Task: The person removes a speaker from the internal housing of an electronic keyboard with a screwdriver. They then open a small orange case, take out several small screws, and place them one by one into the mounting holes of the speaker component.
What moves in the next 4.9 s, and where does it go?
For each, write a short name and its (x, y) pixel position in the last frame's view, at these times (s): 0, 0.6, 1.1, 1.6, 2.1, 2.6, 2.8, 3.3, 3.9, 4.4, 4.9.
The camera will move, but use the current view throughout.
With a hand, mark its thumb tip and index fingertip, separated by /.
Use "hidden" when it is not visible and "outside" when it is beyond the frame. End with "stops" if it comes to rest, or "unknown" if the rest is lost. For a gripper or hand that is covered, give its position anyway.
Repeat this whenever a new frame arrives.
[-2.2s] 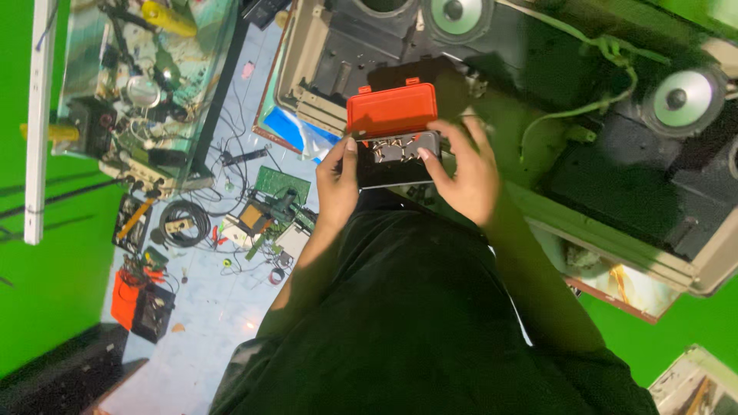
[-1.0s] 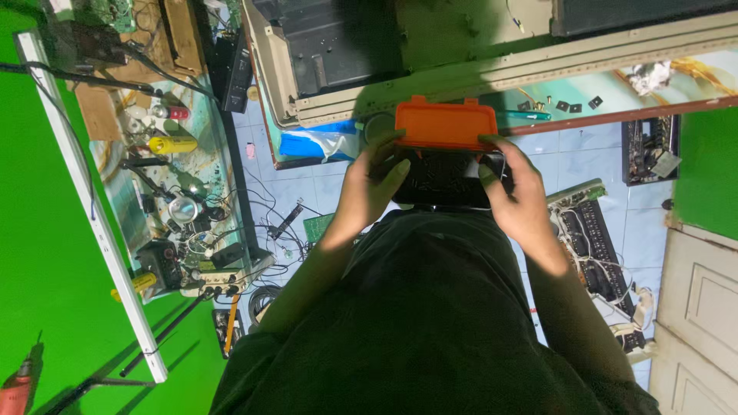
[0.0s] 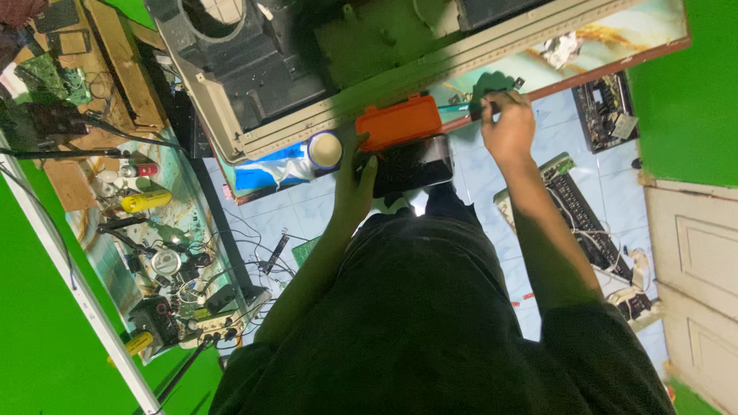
small black case with orange lid: (404, 144) (396, 129) (447, 126) (482, 156) (469, 160) (440, 147) (432, 149) (431, 155) (436, 149) stops
left hand: (374, 162)/(366, 137) (372, 148)/(361, 125) (416, 147)/(406, 118) (446, 172)/(435, 135) (434, 175)/(424, 139) (412, 167)/(400, 140) (408, 172)/(395, 150) (415, 183)/(395, 168) (423, 178)/(403, 162) stops
right hand: (485, 103)/(487, 99) (474, 87)/(476, 84) (501, 163)/(514, 149) (524, 204)/(540, 195) (525, 199)/(526, 187) (531, 131)/(531, 124) (512, 116)/(511, 110) (471, 100)/(473, 89) (473, 94)/(466, 91) (474, 108)/(469, 93) (480, 107)/(478, 100)

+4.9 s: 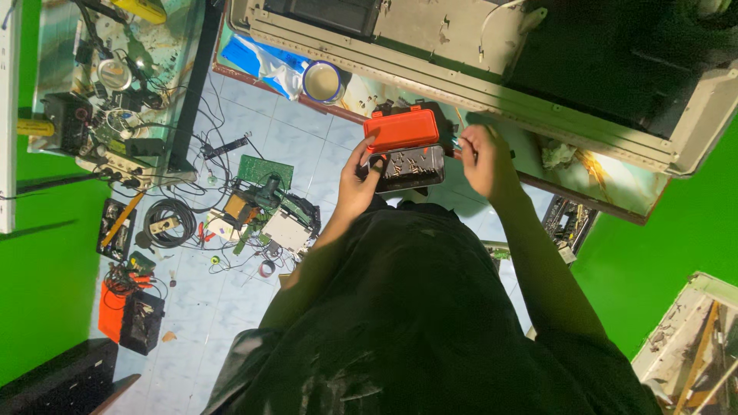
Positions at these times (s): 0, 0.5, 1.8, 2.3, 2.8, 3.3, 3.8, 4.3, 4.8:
small black case with orange lid: (405, 149) (388, 150) (292, 133) (295, 128) (290, 124) (292, 123) (298, 116) (300, 110) (301, 105)
left hand: (380, 163)/(374, 137) (362, 167)/(355, 141) (267, 152)/(257, 127) (270, 148)/(261, 122) (265, 145)/(254, 118) (267, 142)/(258, 118) (273, 134)/(265, 108) (275, 128)/(268, 102) (274, 122)/(268, 96)
right hand: (463, 144)/(466, 138) (412, 154)/(405, 146) (362, 115)/(358, 98) (364, 107)/(356, 96) (361, 104)/(354, 94) (354, 100)/(350, 93) (348, 90)/(346, 86) (369, 108)/(368, 99) (333, 108)/(337, 105)

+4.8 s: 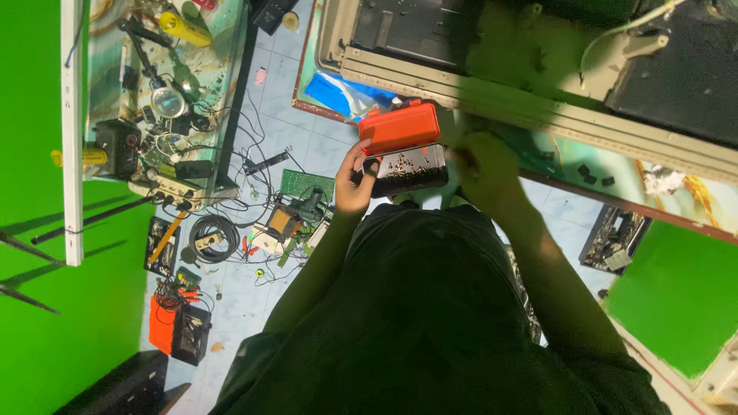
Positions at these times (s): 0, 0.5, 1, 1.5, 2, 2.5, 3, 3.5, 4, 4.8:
small black case with orange lid: (404, 149) (443, 160) (494, 173) (520, 185) (531, 186) (532, 181) (527, 177) (528, 177) (516, 175) (484, 184)
left hand: (375, 166)/(369, 141) (411, 168)/(414, 145) (460, 180)/(468, 159) (489, 193)/(496, 173) (503, 193)/(506, 174) (503, 188)/(507, 169) (500, 184)/(503, 166) (499, 185)/(503, 166) (489, 186)/(490, 167) (456, 200)/(456, 180)
right hand: (451, 156)/(453, 152) (483, 194)/(487, 183) (603, 193)/(629, 168) (591, 187)/(595, 180) (605, 190)/(610, 183) (586, 181)/(604, 168) (589, 179)/(594, 171) (599, 169)/(587, 171) (581, 174)/(585, 170) (555, 166)/(552, 154)

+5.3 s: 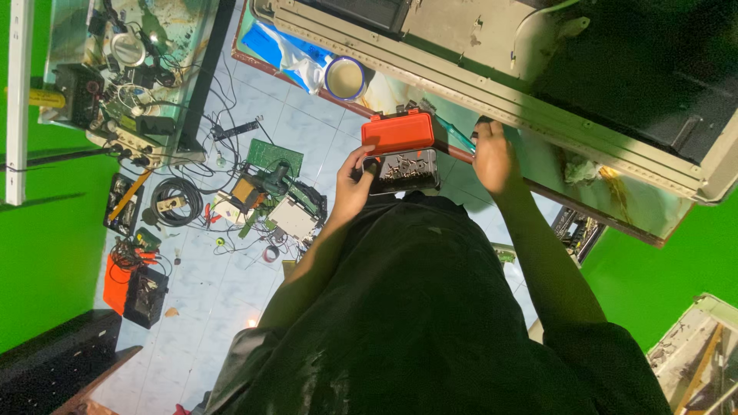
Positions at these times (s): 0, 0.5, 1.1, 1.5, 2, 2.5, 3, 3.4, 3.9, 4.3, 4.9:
small black case with orange lid: (400, 152) (395, 152) (359, 156) (362, 150) (361, 151) (362, 149) (364, 150) (366, 146) (362, 149) (366, 150) (394, 150)
left hand: (374, 166)/(373, 147) (369, 165)/(369, 148) (337, 175)/(331, 159) (340, 170)/(335, 153) (339, 171)/(334, 155) (342, 168)/(337, 151) (345, 171)/(340, 156) (346, 169)/(340, 153) (344, 170)/(339, 155) (347, 171)/(344, 155) (363, 172)/(355, 136)
right hand: (481, 146)/(478, 131) (440, 124)/(436, 116) (411, 119)/(409, 104) (384, 142)/(375, 131) (420, 129)/(417, 118) (383, 153)/(374, 143) (399, 119)/(402, 114) (383, 143)/(373, 125) (388, 108)/(390, 102) (386, 153)/(393, 129) (426, 155)/(432, 113)

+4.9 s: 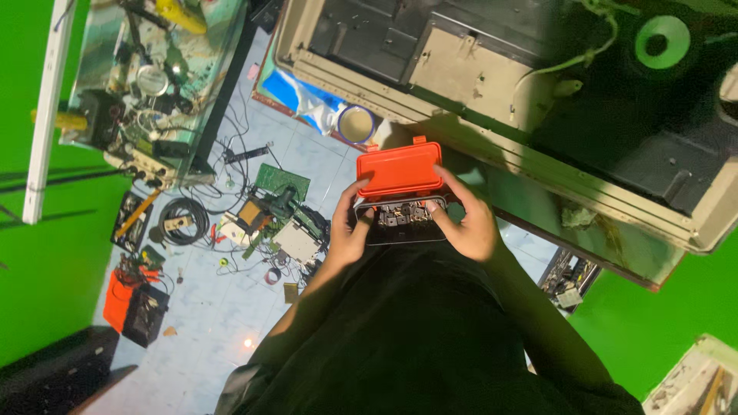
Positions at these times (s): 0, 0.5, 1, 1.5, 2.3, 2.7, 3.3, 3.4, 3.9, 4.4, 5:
small black case with orange lid: (400, 196) (404, 122) (374, 51) (340, 30) (292, 30) (299, 37) (303, 39) (304, 37) (298, 53) (321, 77) (477, 121)
left hand: (370, 213)/(364, 181) (366, 129)/(376, 93) (335, 66)/(344, 29) (307, 51)/(305, 12) (264, 55)/(256, 19) (272, 61)/(262, 27) (276, 65)/(266, 30) (277, 64)/(267, 28) (269, 79)/(262, 45) (292, 107)/(283, 71) (440, 121)/(442, 82)
right hand: (430, 205)/(437, 166) (433, 147)/(453, 104) (479, 112)/(483, 103) (447, 74)/(447, 66) (420, 65)/(421, 49) (419, 64)/(421, 49) (423, 75)/(422, 55) (418, 68)/(422, 53) (422, 105)/(425, 93) (427, 113)/(430, 91) (510, 130)/(516, 112)

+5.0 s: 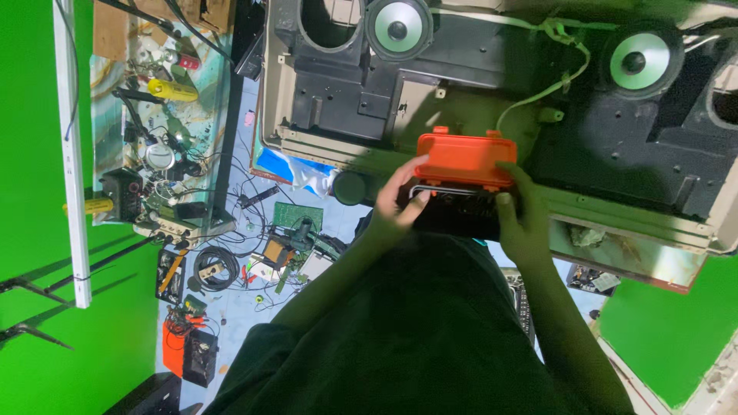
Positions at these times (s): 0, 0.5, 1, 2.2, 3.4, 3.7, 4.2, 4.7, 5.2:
small black case with orange lid: (464, 187) (428, 209) (415, 253) (553, 244) (548, 233) stops
left hand: (427, 195)/(423, 157) (387, 208)/(396, 174) (383, 226)/(396, 204) (524, 235)/(529, 224) (494, 284)/(498, 259) (441, 323)/(435, 287) (263, 304)/(250, 320) (151, 306)/(165, 306) (114, 230)/(125, 227)
right hand: (498, 192)/(502, 166) (465, 226)/(472, 198) (436, 283)/(470, 267) (593, 270)/(596, 258) (593, 314)/(636, 298) (562, 369)/(596, 343) (363, 324)/(381, 346) (247, 314)/(250, 310) (223, 218)/(227, 211)

